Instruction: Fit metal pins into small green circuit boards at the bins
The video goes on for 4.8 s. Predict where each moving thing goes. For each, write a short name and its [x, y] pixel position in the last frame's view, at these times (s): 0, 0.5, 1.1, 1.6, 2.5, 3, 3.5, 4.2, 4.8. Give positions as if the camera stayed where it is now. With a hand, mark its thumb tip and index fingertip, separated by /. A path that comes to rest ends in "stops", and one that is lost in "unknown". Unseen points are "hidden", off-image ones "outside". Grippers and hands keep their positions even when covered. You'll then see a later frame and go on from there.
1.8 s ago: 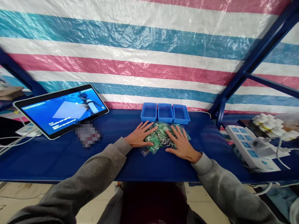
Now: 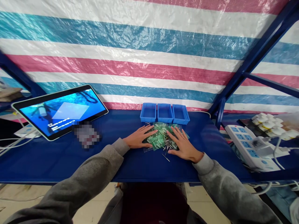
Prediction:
left hand: [153, 147]/[158, 130] [154, 147]/[158, 130] [156, 154]/[160, 132] [155, 148]/[158, 130] [152, 134]/[151, 123] [137, 117]/[141, 116] [133, 118]/[134, 118] [137, 113]/[137, 115] [156, 148]/[161, 129]
right hand: [167, 152]/[166, 131] [162, 156]/[164, 133] unknown

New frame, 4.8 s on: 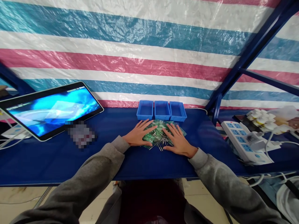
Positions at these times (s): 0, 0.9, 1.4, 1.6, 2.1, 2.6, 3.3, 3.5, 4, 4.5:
small green board in clear bag: hidden hidden hidden hidden [150, 128] [158, 117] [159, 119] [156, 117] [158, 119] [148, 116]
left hand: [153, 146]/[158, 127] [153, 141]/[155, 123] [150, 139]/[147, 131] [150, 138]/[146, 133] [153, 127]/[148, 128] [156, 117]/[153, 116] [158, 121]/[155, 120] [155, 118]/[152, 114] [155, 118]/[153, 122] [146, 114]/[146, 117]
right hand: [162, 148]/[162, 129] [165, 138]/[165, 126] [169, 133]/[168, 127] [169, 133]/[167, 128] [169, 130]/[167, 126] [160, 118]/[164, 123] [162, 119]/[160, 113] [164, 118]/[161, 112] [162, 116]/[160, 113] [172, 116]/[171, 114]

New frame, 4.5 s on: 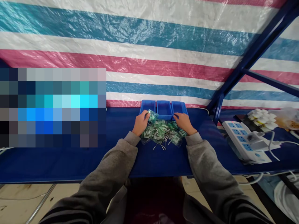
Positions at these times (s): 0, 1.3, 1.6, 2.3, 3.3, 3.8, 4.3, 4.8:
small green board in clear bag: [152, 116] [160, 121] [161, 123] [164, 109] [164, 109] [164, 109] [164, 109] hidden
small green board in clear bag: hidden hidden hidden [148, 127] [160, 123] [162, 124] [162, 125] [165, 109]
left hand: [150, 114]/[149, 118] [161, 120]/[158, 116] [153, 114]/[156, 123] [154, 131]/[151, 128] [164, 126]/[162, 120] [162, 123]/[161, 119] [151, 113]/[153, 121] [153, 125]/[153, 125]
right hand: [175, 116]/[173, 115] [168, 121]/[163, 120] [165, 124]/[166, 126] [170, 117]/[168, 117] [165, 120]/[168, 125] [164, 123]/[164, 121] [163, 125]/[168, 130] [172, 114]/[170, 116]

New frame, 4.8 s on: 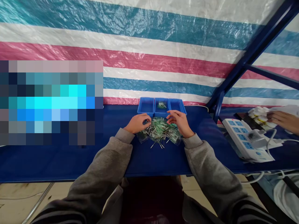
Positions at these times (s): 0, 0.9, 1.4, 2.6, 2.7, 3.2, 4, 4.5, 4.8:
thin metal pin: hidden [163, 117] [158, 118] [146, 105] stops
thin metal pin: hidden hidden hidden hidden hidden [152, 119] [148, 107] stops
left hand: [151, 123]/[151, 123] [146, 120]/[147, 121] [156, 117]/[156, 121] [149, 116]/[148, 117] [148, 119]/[149, 119] [151, 117]/[151, 119] [149, 108]/[148, 109] [152, 124]/[155, 123] [153, 123]/[153, 125]
right hand: [170, 111]/[167, 113] [164, 117]/[163, 118] [162, 119]/[162, 119] [163, 118]/[162, 121] [163, 118]/[162, 121] [163, 119]/[161, 119] [164, 117]/[163, 120] [163, 118]/[161, 122] [162, 119]/[161, 123]

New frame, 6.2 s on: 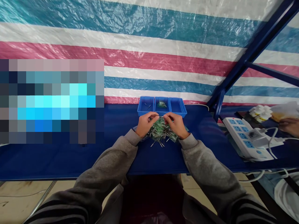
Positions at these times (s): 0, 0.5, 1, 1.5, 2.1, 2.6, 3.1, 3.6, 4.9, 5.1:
thin metal pin: [160, 116] [160, 118] [160, 116] [162, 115] [160, 116] [158, 118] [159, 119] [151, 118] hidden hidden
left hand: [159, 117]/[158, 118] [160, 117]/[159, 120] [159, 116]/[158, 117] [160, 118]/[159, 117] [160, 117]/[159, 117] [159, 119]/[161, 118] [161, 119]/[159, 118] [158, 117]/[159, 116] [160, 125]/[156, 127] [160, 123]/[157, 125]
right hand: [163, 116]/[163, 121] [161, 120]/[160, 118] [163, 117]/[162, 116] [166, 114]/[164, 113] [161, 118]/[160, 119] [167, 113]/[164, 116] [160, 118]/[161, 121] [166, 113]/[163, 116] [165, 123]/[163, 121] [164, 122]/[163, 119]

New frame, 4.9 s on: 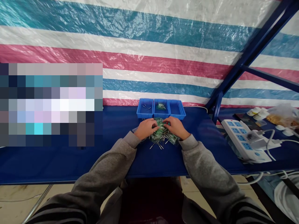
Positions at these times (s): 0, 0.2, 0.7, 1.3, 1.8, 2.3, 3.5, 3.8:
left hand: [159, 127]/[156, 129] [159, 125]/[156, 127] [155, 118]/[155, 120] [155, 118]/[154, 118] [156, 116]/[156, 114] [157, 118]/[156, 117] [159, 120]/[158, 121] [156, 116]/[155, 115]
right hand: [164, 125]/[162, 123] [164, 124]/[162, 121] [160, 122]/[160, 117] [162, 119]/[164, 121] [164, 120]/[160, 117] [166, 118]/[160, 114] [162, 119]/[162, 117] [162, 121]/[158, 117]

